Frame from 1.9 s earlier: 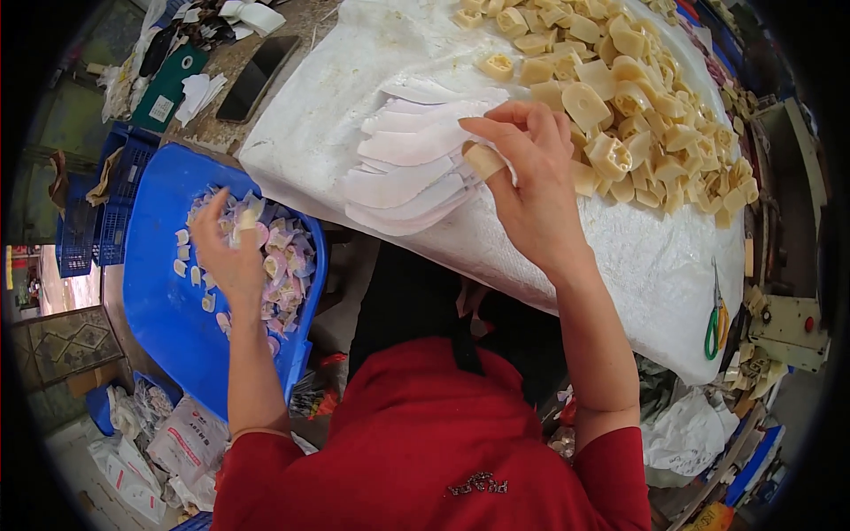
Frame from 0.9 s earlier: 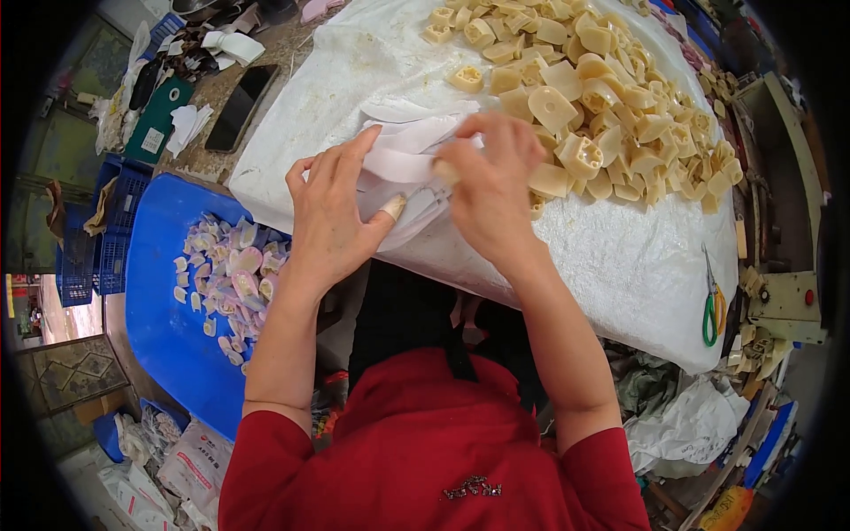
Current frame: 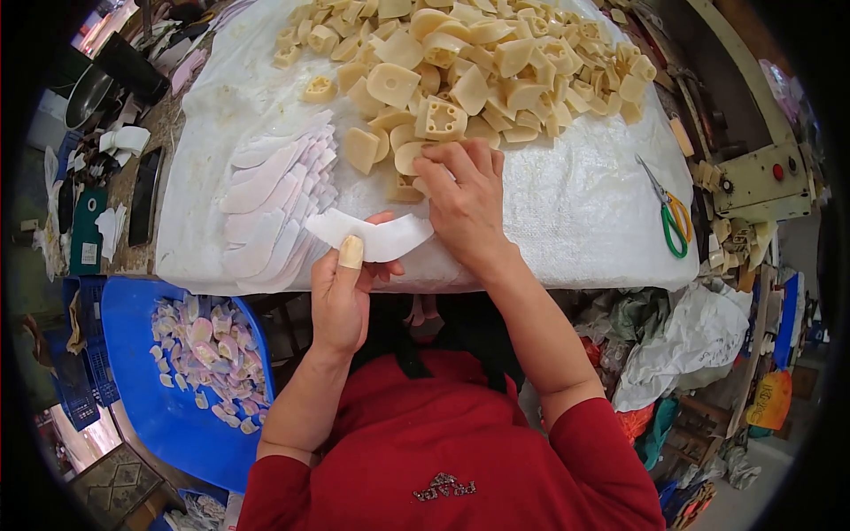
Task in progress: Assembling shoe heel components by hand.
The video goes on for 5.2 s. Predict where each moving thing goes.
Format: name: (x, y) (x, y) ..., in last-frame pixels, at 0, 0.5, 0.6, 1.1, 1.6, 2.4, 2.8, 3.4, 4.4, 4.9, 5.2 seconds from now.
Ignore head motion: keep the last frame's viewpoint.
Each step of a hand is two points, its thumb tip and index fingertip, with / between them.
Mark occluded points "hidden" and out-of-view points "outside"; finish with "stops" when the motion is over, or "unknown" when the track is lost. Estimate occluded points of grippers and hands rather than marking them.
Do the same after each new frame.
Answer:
pale pink curved cover strip: (373, 239) (386, 234) (386, 232) (398, 239) (401, 253) (411, 260) (427, 270) hidden (457, 275) (449, 285) (453, 318)
beige plastic heel block: hidden hidden (494, 235) (511, 249) (447, 284) (438, 264) (441, 256) hidden (446, 294) (435, 278) (446, 311)
left hand: (349, 235)/(387, 215) (367, 233)/(404, 215) (366, 233)/(402, 213) (380, 238)/(407, 220) (406, 269)/(441, 249) (400, 268)/(416, 250) (438, 285)/(433, 258) (450, 295)/(431, 290) (430, 308)/(430, 308) (423, 295)/(418, 299) (437, 312)/(431, 319)
right hand: (430, 182)/(419, 163) (501, 215)/(502, 191) (504, 231)/(498, 206) (509, 261)/(524, 225) (456, 284)/(462, 275) (463, 282)/(455, 269) (458, 274)/(454, 262) (454, 311)/(442, 299) (488, 278)/(466, 273) (465, 279)/(443, 268) (458, 304)/(445, 267)

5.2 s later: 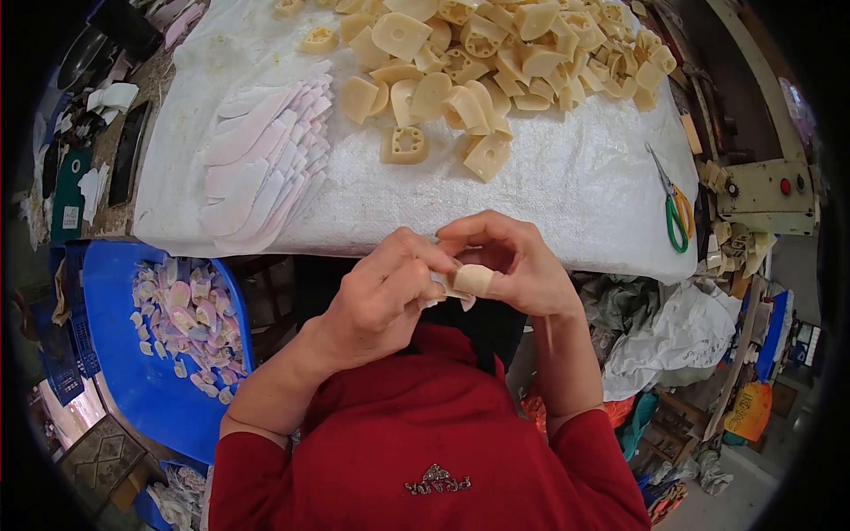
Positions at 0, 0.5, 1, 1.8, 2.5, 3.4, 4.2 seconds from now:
pale pink curved cover strip: (449, 291) (449, 270) (436, 260) (424, 264) hidden (400, 242) (424, 246)
beige plastic heel block: (441, 283) (448, 254) (458, 258) (443, 265) (439, 295) (419, 243) (430, 251)
left hand: (431, 283)/(425, 290) (441, 259)/(431, 234) (455, 259)/(441, 250) (422, 269)/(446, 201) (423, 268)/(431, 202) (344, 221)/(409, 170) (437, 302)/(403, 180)
right hand: (454, 276)/(442, 235) (465, 252)/(449, 233) (452, 255)/(461, 247) (447, 292)/(464, 220) (431, 263)/(419, 256) (482, 232)/(449, 193) (445, 247)/(450, 232)

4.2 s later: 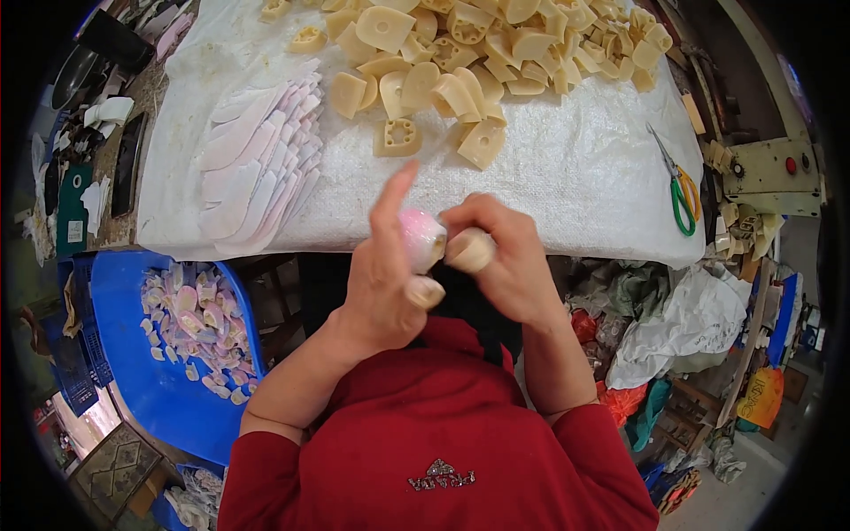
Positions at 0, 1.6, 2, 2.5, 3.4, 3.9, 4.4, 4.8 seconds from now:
pale pink curved cover strip: (420, 236) (444, 267) (427, 213) (172, 303) hidden hidden hidden hidden
beige plastic heel block: (426, 242) (433, 245) (416, 238) (161, 308) hidden hidden hidden hidden
pale pink curved cover strip: (246, 135) (246, 135) (246, 135) (246, 135) (358, 161) (416, 156) (380, 185) (385, 201)
beige plastic heel block: (481, 145) (481, 145) (481, 145) (481, 145) (491, 133) (496, 126) (482, 161) (502, 159)
left hand: (432, 293)/(396, 171) (454, 240)/(416, 221) (440, 238)/(396, 215) (175, 306)/(142, 303) (323, 234)/(329, 202) (407, 161)/(440, 139) (379, 195)/(398, 164) (360, 204)/(404, 177)
right hand: (442, 236)/(447, 221) (455, 223)/(433, 206) (433, 229)/(424, 203) (291, 198)/(260, 182) (420, 174)/(415, 161) (504, 155)/(497, 122) (482, 186)/(482, 145) (510, 182)/(510, 143)

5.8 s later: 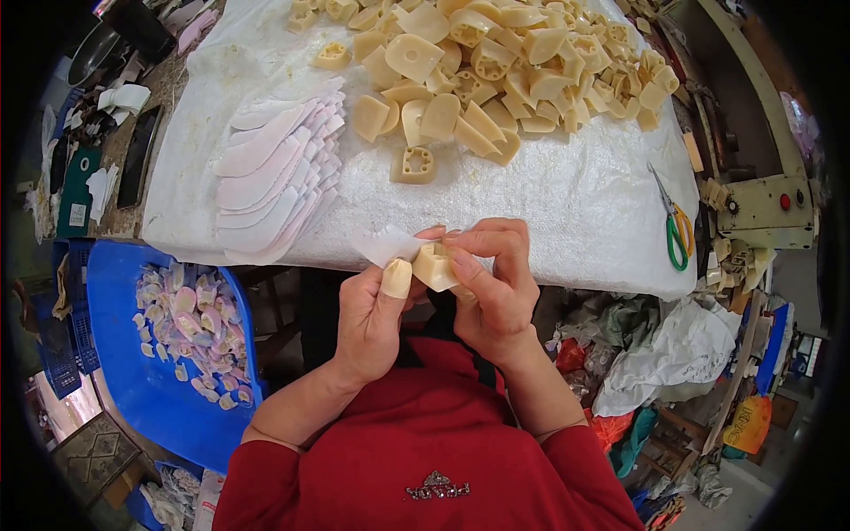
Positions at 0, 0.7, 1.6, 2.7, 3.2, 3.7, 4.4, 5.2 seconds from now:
pale pink curved cover strip: (396, 246) (417, 257) (414, 264) (458, 271) (458, 290) (457, 284) (446, 268) (454, 321)
beige plastic heel block: (434, 265) (433, 252) (431, 271) (446, 263) (449, 282) (457, 257) (472, 271) (466, 306)
left hand: (396, 258)/(426, 230) (421, 269)/(428, 243) (427, 280)/(423, 280) (430, 279)/(433, 276) (438, 288)/(434, 282) (451, 265)/(441, 254) (450, 299)/(455, 280) (447, 290)/(453, 237)
right hand: (445, 271)/(448, 256) (453, 272)/(444, 253) (452, 286)/(446, 269) (475, 270)/(452, 246) (456, 262)/(445, 236) (462, 256)/(465, 248) (470, 286)/(474, 225) (451, 267)/(433, 267)

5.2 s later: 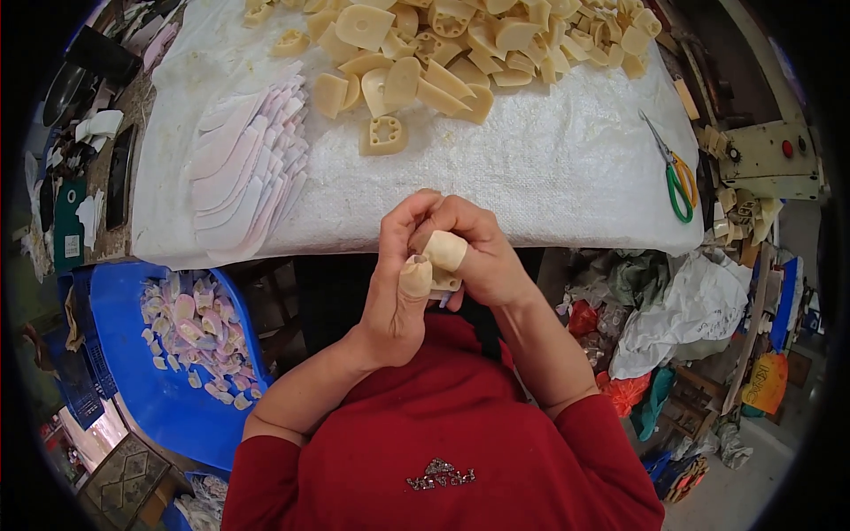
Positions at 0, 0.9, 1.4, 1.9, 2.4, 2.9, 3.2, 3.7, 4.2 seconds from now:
pale pink curved cover strip: (438, 295) (382, 222) (409, 262) (429, 273) (443, 257) (412, 239) (287, 262) hidden hidden
beige plastic heel block: (444, 277) (404, 221) (423, 242) (435, 248) (431, 239) (395, 227) (269, 265) hidden hidden
pale pink curved cover strip: (231, 146) (231, 146) (231, 146) (231, 146) (231, 146) (231, 146) (231, 146) (231, 146) (249, 101)
left hand: (419, 262)/(426, 205) (330, 208)/(384, 157) (427, 267)/(422, 205) (437, 263)/(428, 210) (454, 241)/(421, 213) (415, 224)/(377, 204) (292, 264)/(246, 241) (185, 277)/(165, 259) (253, 219)/(230, 191)
right hand: (426, 237)/(409, 240) (437, 218)/(426, 174) (464, 197)/(434, 206) (448, 210)/(440, 214) (450, 200)/(425, 207) (430, 198)/(397, 185) (371, 150)/(355, 118) (260, 139)/(224, 123) (290, 116)/(277, 108)

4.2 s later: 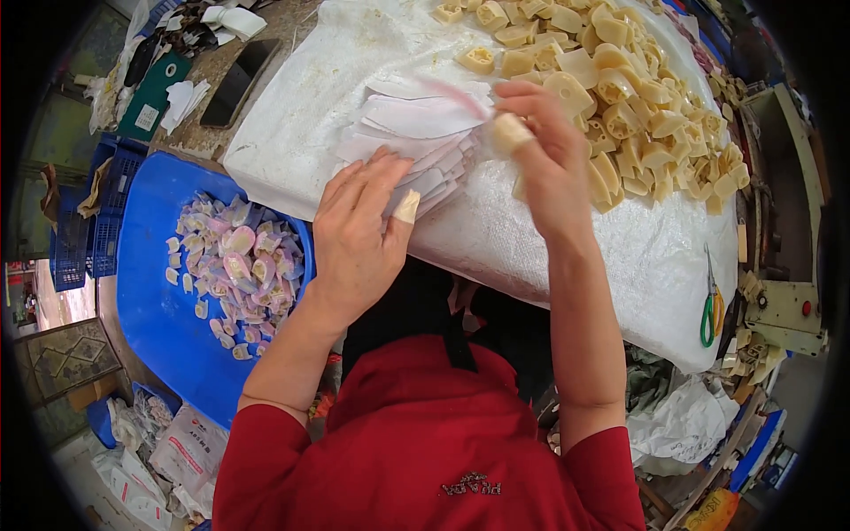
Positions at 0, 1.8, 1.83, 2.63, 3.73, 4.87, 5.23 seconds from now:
pale pink curved cover strip: (454, 97) (516, 245) (515, 246) (527, 254) hidden (527, 311) (542, 288)
beige plastic heel block: hidden (556, 290) (554, 291) (557, 274) (540, 299) (548, 292) (538, 277)
left hand: (408, 201)/(404, 165) (531, 255)/(556, 250) (531, 257)/(556, 252) (525, 262)/(539, 239) (551, 300)/(536, 292) (524, 300)/(536, 297) (520, 284)/(528, 284)
right hand: (492, 136)/(486, 122) (558, 290)/(586, 286) (557, 291)/(584, 287) (560, 289)/(578, 278) (539, 313)/(546, 304) (578, 295)/(556, 281) (567, 282)/(545, 264)

